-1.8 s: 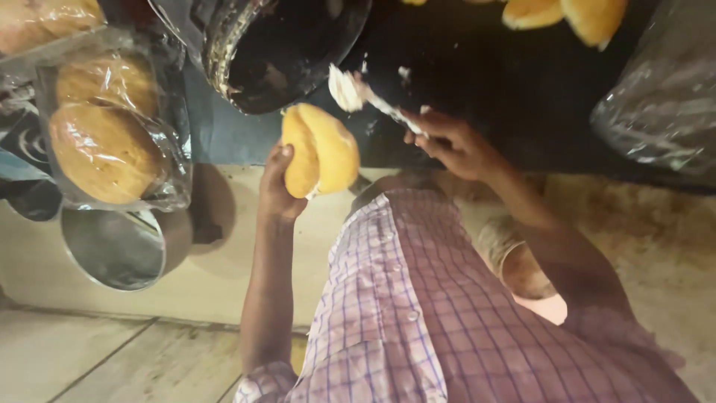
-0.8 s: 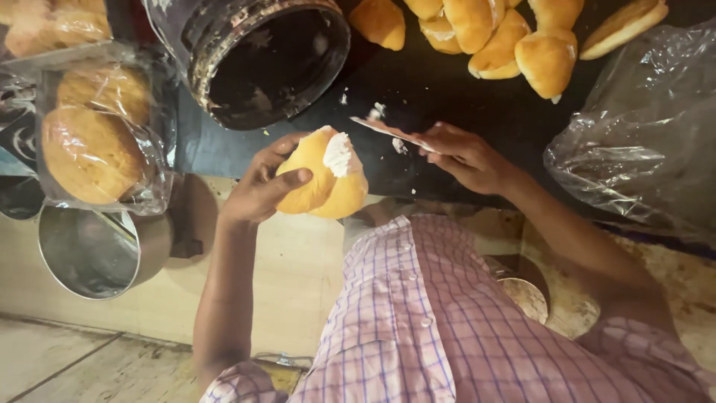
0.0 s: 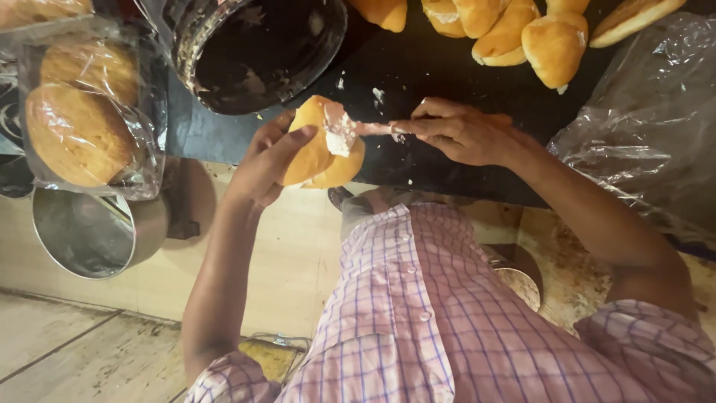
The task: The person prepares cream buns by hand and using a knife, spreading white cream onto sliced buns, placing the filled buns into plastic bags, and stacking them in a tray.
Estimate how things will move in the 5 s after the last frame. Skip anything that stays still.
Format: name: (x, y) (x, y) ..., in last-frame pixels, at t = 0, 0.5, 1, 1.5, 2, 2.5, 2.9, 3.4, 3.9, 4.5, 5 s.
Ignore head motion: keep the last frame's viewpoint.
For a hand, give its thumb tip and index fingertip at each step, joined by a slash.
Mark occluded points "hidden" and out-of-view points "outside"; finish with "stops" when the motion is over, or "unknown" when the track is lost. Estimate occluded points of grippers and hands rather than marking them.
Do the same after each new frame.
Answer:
cream bun: (322, 143) (312, 114) (301, 99) (342, 152) (328, 150) (324, 126) (305, 108) (306, 117) (287, 96) (357, 103) (467, 147)
serrated knife with orange handle: (412, 128) (425, 126) (412, 155) (415, 121) (406, 105) (421, 120) (413, 145) (399, 86) (397, 115) (438, 196) (537, 227)
left hand: (308, 130)/(319, 117) (296, 113)/(300, 91) (276, 105)/(284, 77) (310, 142)/(334, 114) (307, 145)/(319, 116) (301, 114)/(311, 98) (276, 104)/(283, 89) (280, 114)/(287, 83) (268, 88)/(273, 66) (331, 91)/(343, 79) (463, 134)/(462, 125)
right hand: (419, 142)/(392, 127) (431, 132)/(396, 122) (421, 164)/(396, 148) (426, 132)/(400, 115) (420, 125)/(394, 99) (427, 129)/(393, 120) (426, 152)/(385, 143) (409, 105)/(384, 76) (408, 125)/(369, 113) (438, 205)/(429, 184) (540, 236)/(549, 211)

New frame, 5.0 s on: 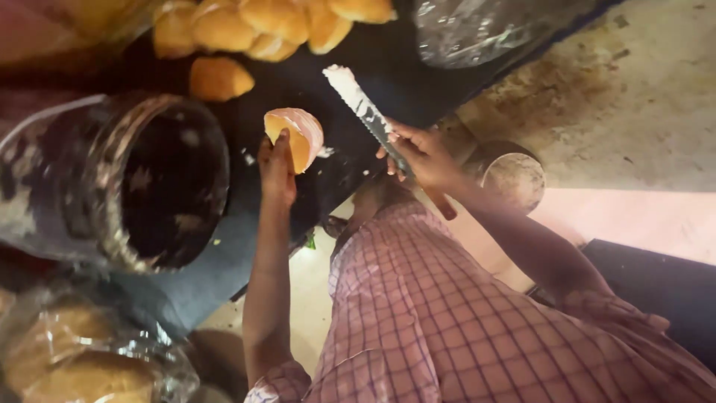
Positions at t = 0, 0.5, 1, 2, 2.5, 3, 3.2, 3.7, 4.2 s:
cream bun: (295, 138) (271, 108) stops
serrated knife with orange handle: (386, 137) (418, 43) outside (510, 8) (518, 57) (526, 67) (562, 19) (144, 160) (121, 134)
clear plastic bag: (481, 28) (481, 28) (396, 16) (421, 14) (438, 31) (438, 24) (437, 14) (402, 20) (402, 20)
left hand: (283, 134)/(282, 126) (354, 66)/(333, 37) (412, 129)/(398, 113) (393, 56)/(374, 39) (341, 54)/(351, 23) (351, 40)/(358, 18) (348, 59)/(343, 19) (321, 200)/(318, 189) (330, 143)/(335, 132)
right hand: (393, 140)/(381, 117) (409, 92)/(416, 55) (454, 60)/(466, 32) (464, 62)/(522, 30) (467, 114)/(535, 88) (480, 111)/(539, 90) (518, 78)/(595, 46) (202, 186)/(183, 167) (360, 94)/(350, 66)

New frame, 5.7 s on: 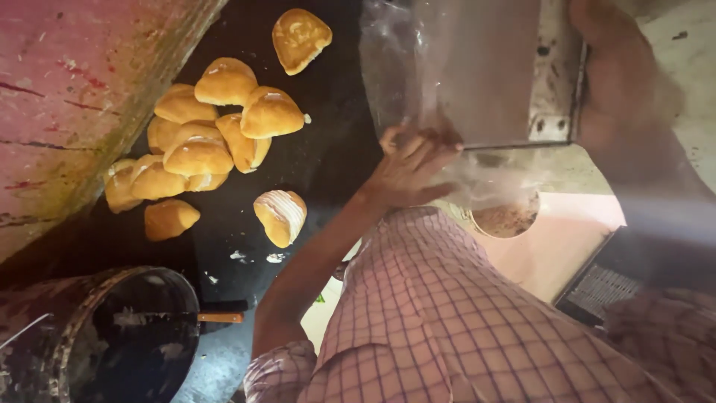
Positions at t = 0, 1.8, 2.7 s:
clear plastic bag: (431, 101) (267, 65) outside
rectangular metal tray: (498, 62) (414, 48) outside
left hand: (446, 185)/(456, 155) (268, 57)/(228, 19) outside
right hand: (588, 23)/(559, 15) (385, 100)/(385, 75) (248, 349)/(238, 351)

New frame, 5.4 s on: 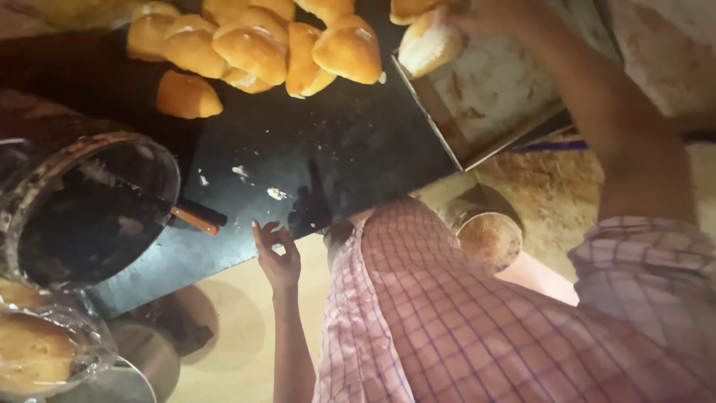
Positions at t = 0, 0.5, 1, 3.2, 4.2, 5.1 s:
serrated knife with orange handle: (162, 204) (162, 204) (162, 204) hidden (301, 209) (307, 188)
cream bun: (414, 9) (414, 9) hidden (142, 395) (180, 367) (181, 359)
left hand: (284, 231)/(250, 221) (287, 246)/(255, 234) (298, 216)/(267, 193) outside/(139, 394) (138, 387)/(169, 326) (163, 369)/(181, 328)

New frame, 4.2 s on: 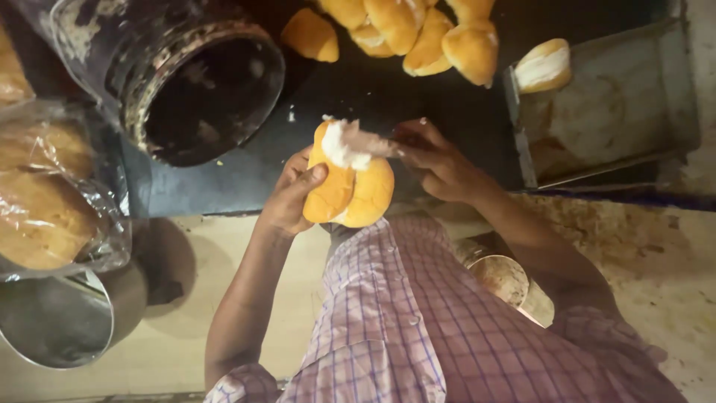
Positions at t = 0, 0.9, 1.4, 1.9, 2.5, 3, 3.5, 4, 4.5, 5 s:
serrated knife with orange handle: (397, 149) (430, 131) (429, 125) (433, 134) (439, 136) (433, 118) (421, 114) (432, 121) (434, 90) (409, 98)
cream bun: (348, 179) (344, 169) (349, 141) (330, 109) (325, 107) (359, 153) (347, 150) (334, 117) (336, 126) (332, 124)
left hand: (321, 169)/(345, 142) (350, 165)/(361, 146) (346, 137)/(355, 117) (323, 108)/(323, 93) (295, 103)/(311, 79) (339, 151)/(361, 115) (338, 147)/(353, 127) (320, 107)/(334, 97) (319, 121)/(335, 96) (316, 120)/(323, 97)
right hand: (413, 161)/(391, 148) (443, 144)/(415, 128) (444, 140)/(419, 122) (446, 144)/(416, 130) (446, 156)/(437, 142) (446, 132)/(423, 116) (432, 133)/(408, 116) (441, 129)/(408, 120) (442, 110)/(420, 81) (430, 116)/(404, 101)

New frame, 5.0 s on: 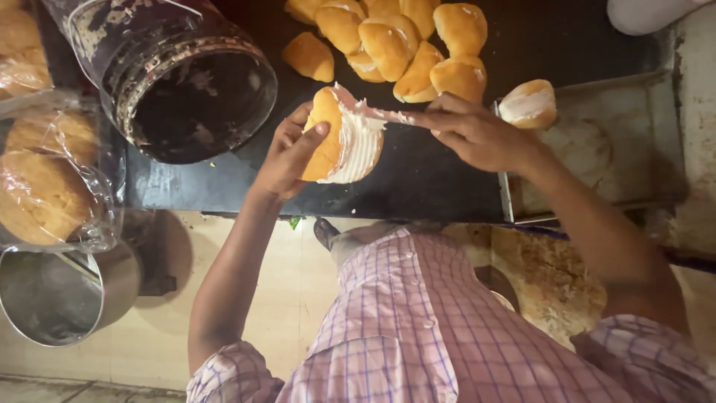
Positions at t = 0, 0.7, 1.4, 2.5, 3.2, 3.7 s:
serrated knife with orange handle: (416, 119) (446, 169) outside outside (697, 237) (586, 189)
cream bun: (342, 137) (330, 96) (568, 165) (560, 149) stops
sliced golden bun: (388, 46) (388, 46) (388, 46) (388, 46) (388, 46) (435, 55)
left hand: (325, 127)/(334, 107) (311, 85)/(327, 61) (600, 177)/(595, 150) (599, 196)/(596, 179) (520, 155)/(521, 145) (428, 60)/(394, 71)
right hand: (433, 136)/(410, 119) (449, 179)/(425, 164) (697, 268)/outside (710, 268)/outside (678, 246)/(707, 225) (575, 204)/(587, 178)

